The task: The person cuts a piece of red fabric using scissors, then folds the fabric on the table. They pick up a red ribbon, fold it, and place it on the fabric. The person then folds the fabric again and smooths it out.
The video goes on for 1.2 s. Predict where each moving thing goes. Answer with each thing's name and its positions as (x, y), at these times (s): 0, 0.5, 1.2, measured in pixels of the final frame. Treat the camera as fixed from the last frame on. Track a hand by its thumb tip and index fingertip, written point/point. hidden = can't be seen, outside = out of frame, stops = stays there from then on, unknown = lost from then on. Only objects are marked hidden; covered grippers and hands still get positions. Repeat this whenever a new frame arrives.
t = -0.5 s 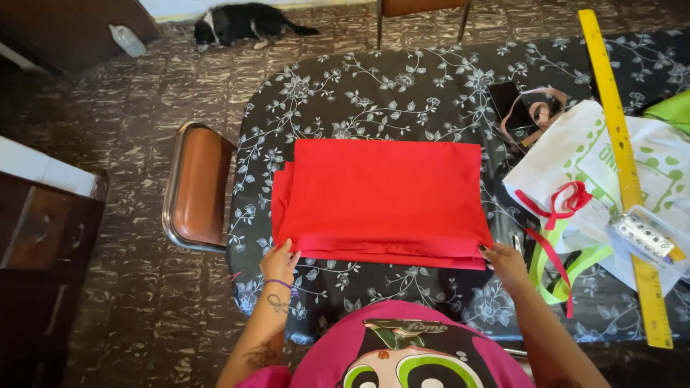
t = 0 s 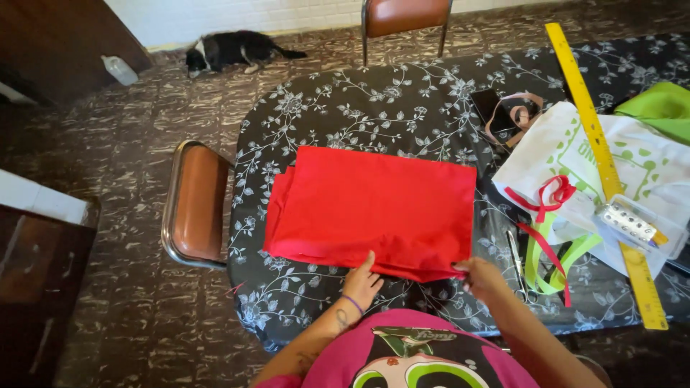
red fabric: (373, 213) (369, 223) (375, 261)
left hand: (375, 250)/(371, 259) (369, 236)/(367, 224) (344, 262)/(342, 250)
right hand: (455, 265)/(462, 268) (448, 298)/(451, 297) (466, 284)/(447, 297)

